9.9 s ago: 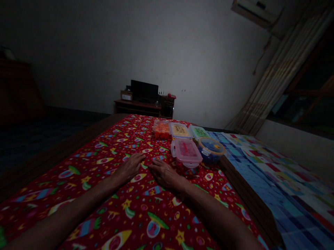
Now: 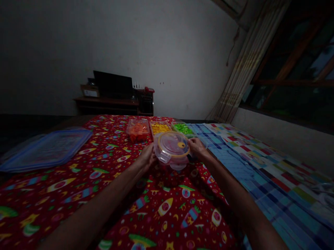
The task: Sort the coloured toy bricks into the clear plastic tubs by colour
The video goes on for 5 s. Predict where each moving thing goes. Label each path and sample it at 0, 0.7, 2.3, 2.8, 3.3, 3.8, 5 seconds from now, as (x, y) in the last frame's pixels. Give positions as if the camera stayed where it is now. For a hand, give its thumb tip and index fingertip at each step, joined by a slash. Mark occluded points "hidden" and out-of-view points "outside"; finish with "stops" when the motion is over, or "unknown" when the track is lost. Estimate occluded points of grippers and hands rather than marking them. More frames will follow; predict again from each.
clear rectangular lid with red seal: (172, 153) (169, 153) (39, 144) stops
left hand: (159, 142)/(161, 145) (160, 144)/(160, 141) (105, 141)/(108, 142) (132, 136)/(131, 134) (132, 136)/(128, 131) (118, 130)/(121, 132) (55, 164)/(56, 151)
right hand: (186, 141)/(185, 147) (189, 139)/(187, 146) (150, 132)/(148, 130) (147, 133)/(146, 131) (147, 131)/(147, 133) (135, 128)/(137, 130) (150, 137)/(146, 139)

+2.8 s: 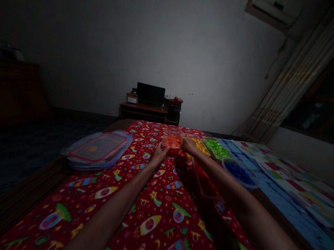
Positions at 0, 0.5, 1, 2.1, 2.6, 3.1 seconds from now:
left hand: (168, 147)/(166, 144) (168, 147)/(164, 141) (158, 139)/(160, 141) (105, 164)/(107, 151) unknown
right hand: (183, 146)/(181, 144) (183, 144)/(182, 145) (174, 140)/(176, 143) (188, 153)/(182, 154) (192, 156)/(186, 157) unknown

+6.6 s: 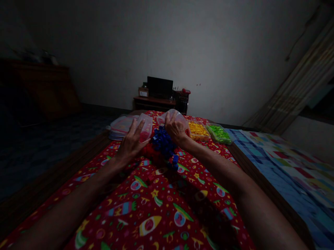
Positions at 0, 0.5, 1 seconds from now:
clear rectangular tub for red bricks: (145, 128) (147, 124) (150, 121)
right hand: (171, 123)/(166, 112) (174, 119)/(168, 108) (181, 116)/(178, 104)

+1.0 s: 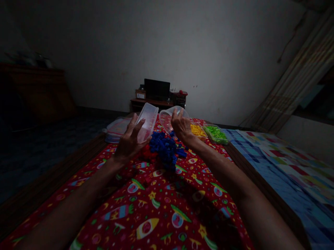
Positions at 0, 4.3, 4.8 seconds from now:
clear rectangular tub for red bricks: (146, 123) (206, 155) (206, 155)
round clear tub: (174, 120) (233, 151) (233, 151)
left hand: (152, 139)/(144, 118) (186, 136)/(186, 138) unknown
right hand: (178, 117)/(175, 105) (229, 130)/(230, 133) (227, 138)/(227, 139)

